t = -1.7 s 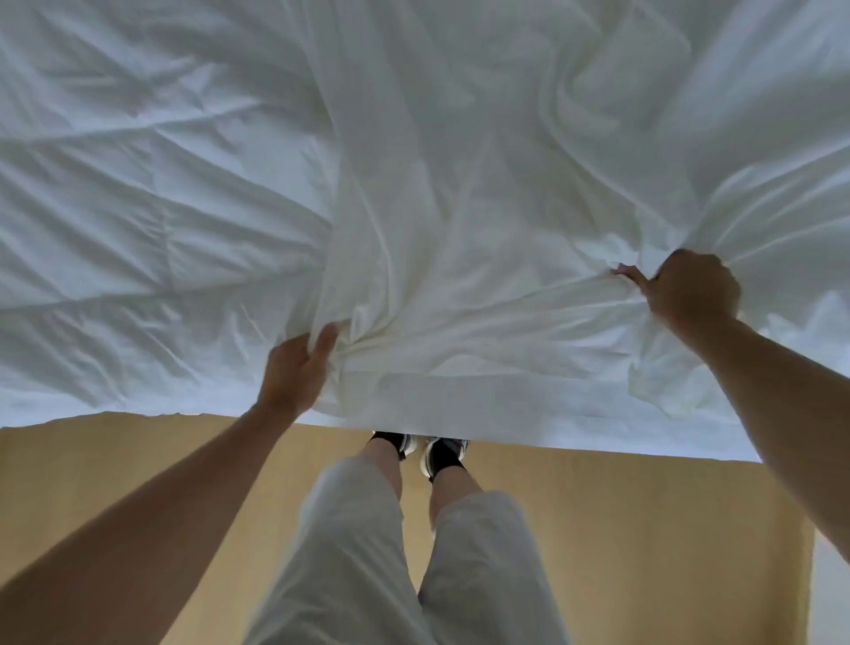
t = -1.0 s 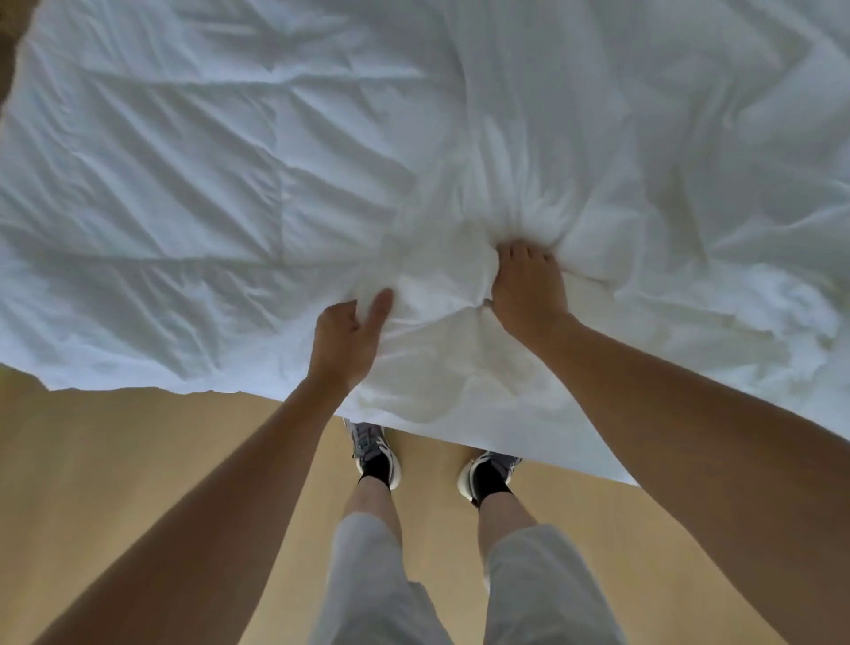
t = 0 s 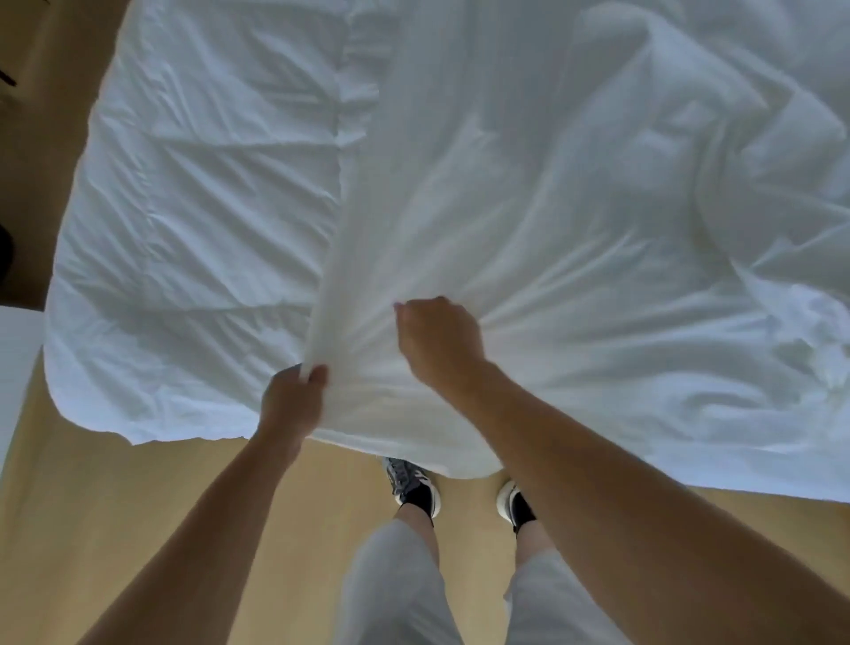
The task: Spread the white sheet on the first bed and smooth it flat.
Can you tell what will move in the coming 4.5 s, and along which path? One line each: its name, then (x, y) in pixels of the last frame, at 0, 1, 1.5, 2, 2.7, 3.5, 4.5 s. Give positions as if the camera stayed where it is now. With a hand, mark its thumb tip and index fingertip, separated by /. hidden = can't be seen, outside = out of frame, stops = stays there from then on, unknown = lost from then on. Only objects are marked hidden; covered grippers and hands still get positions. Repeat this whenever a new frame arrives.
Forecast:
white sheet: (598, 213) (725, 233) (789, 254) (778, 254) (738, 270) (555, 272) (620, 303)
left hand: (326, 366)/(328, 377) (504, 346)/(516, 331) (639, 345)/(642, 343) (613, 347)/(606, 324) (637, 285)/(658, 279) (373, 320)/(345, 314) (485, 435)/(493, 439)
right hand: (410, 311)/(415, 322) (666, 363)/(680, 390) (769, 396)/(760, 426) (621, 412)/(613, 410) (595, 465)/(561, 456) (562, 492)/(516, 460) (472, 436)/(462, 440)

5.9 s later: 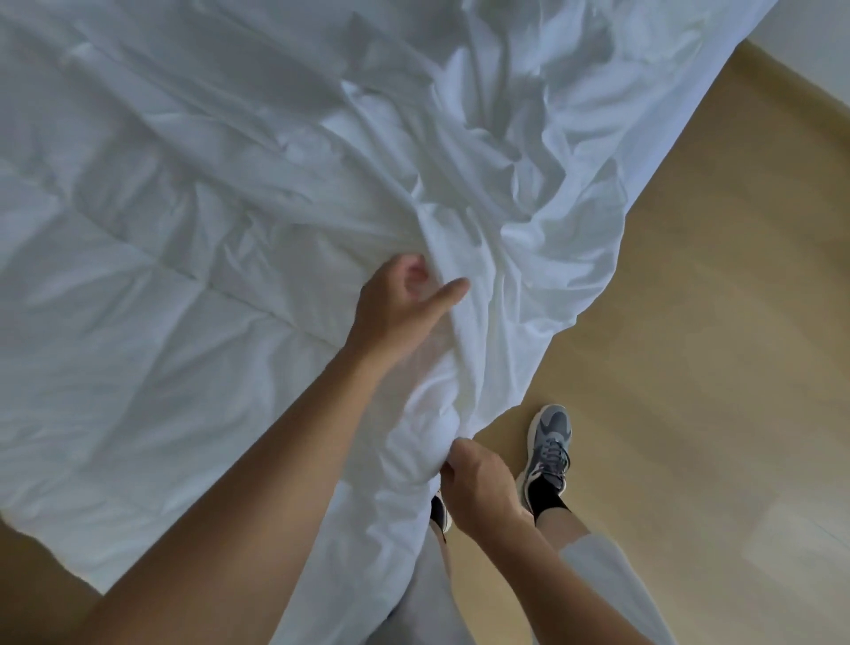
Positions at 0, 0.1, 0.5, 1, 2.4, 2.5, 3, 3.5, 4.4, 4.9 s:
white sheet: (425, 133) (431, 130) (392, 126) (400, 105) (411, 79) (408, 95) (392, 94) (363, 105) outside outside
left hand: (460, 283)/(430, 270) (449, 291)/(423, 273) (375, 415)/(370, 423) (420, 236)/(412, 249) (394, 261)/(395, 264) (372, 310)/(374, 307) (295, 221)/(325, 233) (284, 321)/(290, 327) (240, 347)/(244, 338) (93, 265)/(102, 249)
right hand: (456, 464)/(461, 471) (461, 432)/(463, 440) (424, 274)/(445, 252) (362, 373)/(396, 398) (452, 348)/(458, 372) (437, 313)/(475, 330) (450, 360)/(453, 393) (378, 348)/(409, 315) (477, 302)/(481, 292) outside

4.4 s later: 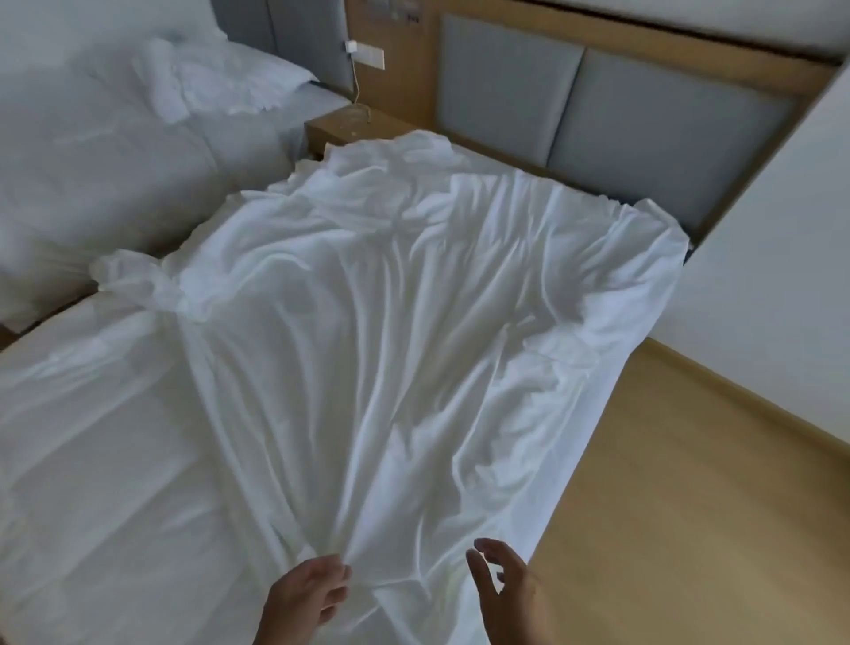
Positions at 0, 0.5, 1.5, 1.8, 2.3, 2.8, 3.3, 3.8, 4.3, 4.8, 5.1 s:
white sheet: (412, 332) (412, 332) (412, 332) (412, 332) (400, 357) (397, 370) (383, 384) (378, 392) (364, 393) (375, 396) (384, 384)
left hand: (343, 577)/(342, 571) (341, 547)/(351, 544) outside outside outside (444, 618)/(429, 614) outside outside outside outside outside/(439, 641)
right hand: (468, 558)/(470, 552) (486, 421)/(477, 437) (555, 519)/(554, 533) (532, 611)/(538, 630) outside/(427, 628) (453, 568)/(458, 577) (451, 566)/(464, 574) (448, 573)/(456, 561) outside/(391, 623) (407, 644)/(392, 594) (442, 609)/(410, 551)

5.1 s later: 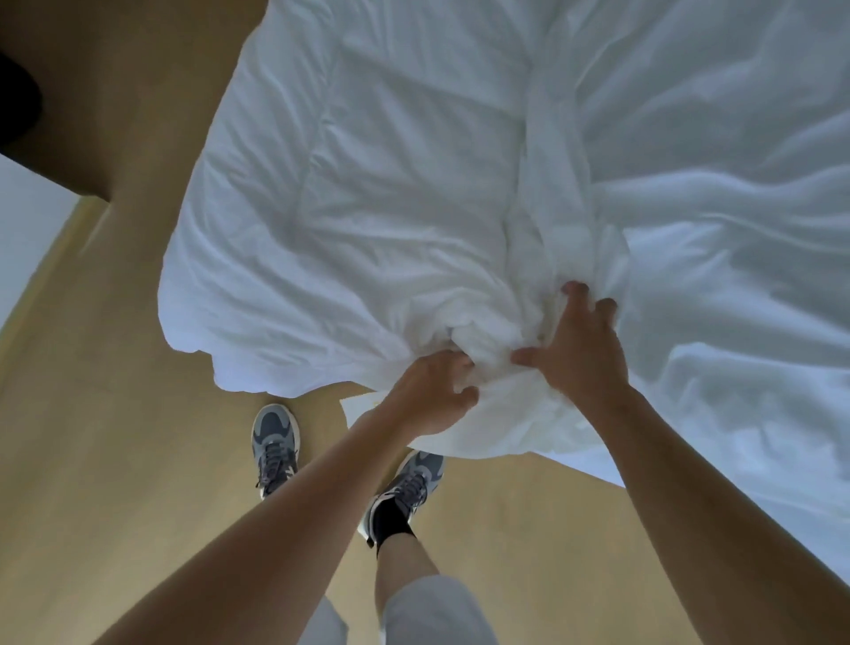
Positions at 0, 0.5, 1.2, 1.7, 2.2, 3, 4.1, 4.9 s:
white sheet: (691, 213) (702, 218) (627, 238) (658, 251) (715, 224) (627, 241) (605, 206) (652, 142)
left hand: (472, 385)/(473, 364) (529, 458)/(506, 466) (358, 303)/(320, 250) (345, 302)/(348, 280) (338, 258)/(323, 263) (411, 54)/(409, 68) outside outside
right hand: (511, 358)/(563, 297) (598, 318)/(615, 334) (546, 386)/(535, 427) (497, 455)/(484, 455) (380, 147)/(437, 185) (296, 139)/(313, 160) (339, 5)/(362, 30) outside

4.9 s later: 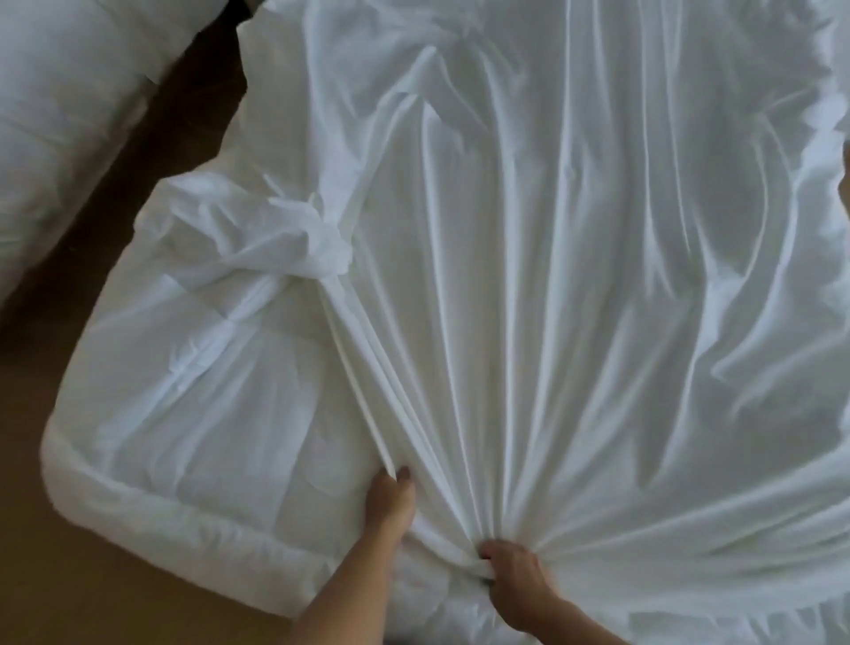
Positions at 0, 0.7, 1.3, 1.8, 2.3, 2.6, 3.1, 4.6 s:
white sheet: (571, 293) (344, 146) (267, 118) (272, 137) (246, 163) (243, 181) (198, 238) (287, 208)
white quilted duvet: (212, 426) (212, 426) (212, 426) (149, 367) (103, 412) (106, 422) (55, 465) (70, 329)
left hand: (405, 472)/(396, 478) (184, 193)/(175, 197) (89, 170)/(71, 175) (120, 293)/(114, 305) (108, 370)/(130, 352) (109, 353)/(95, 344) (91, 440)/(126, 376) (102, 248)/(120, 243)
right hand: (486, 578)/(474, 555) (221, 200)/(226, 201) (244, 193)/(243, 191) (157, 243)/(181, 200) (141, 212)/(206, 265) (160, 262)/(180, 273) (148, 296)/(138, 296) (163, 243)/(217, 223)

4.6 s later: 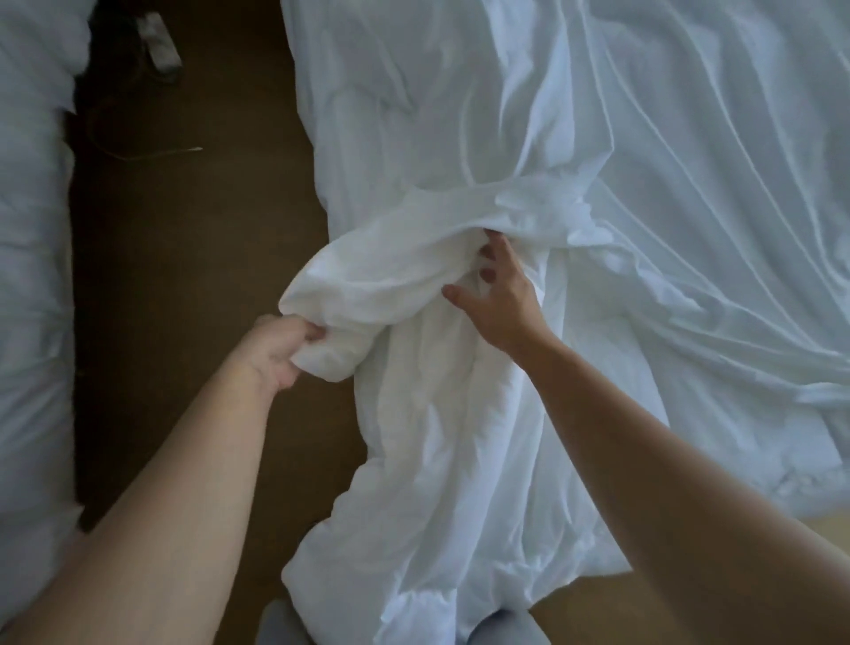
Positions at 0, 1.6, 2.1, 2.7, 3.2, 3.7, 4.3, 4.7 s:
white sheet: (611, 173) (590, 162) (557, 131) (545, 123) (533, 152) (536, 147) (529, 132) (515, 110)
left hand: (331, 332)/(329, 318) (399, 330)/(383, 320) (426, 188)/(403, 212) (317, 256)/(329, 269) (345, 366)/(349, 320) (422, 247)/(385, 242) (386, 198)/(390, 206) (381, 171)/(377, 199)
right hand: (445, 285)/(483, 233) (426, 312)/(451, 350) (490, 189)/(506, 188) (475, 106)/(501, 110) (416, 169)/(476, 136) (437, 165)/(435, 179) (427, 159)/(440, 187) (431, 142)/(481, 138)

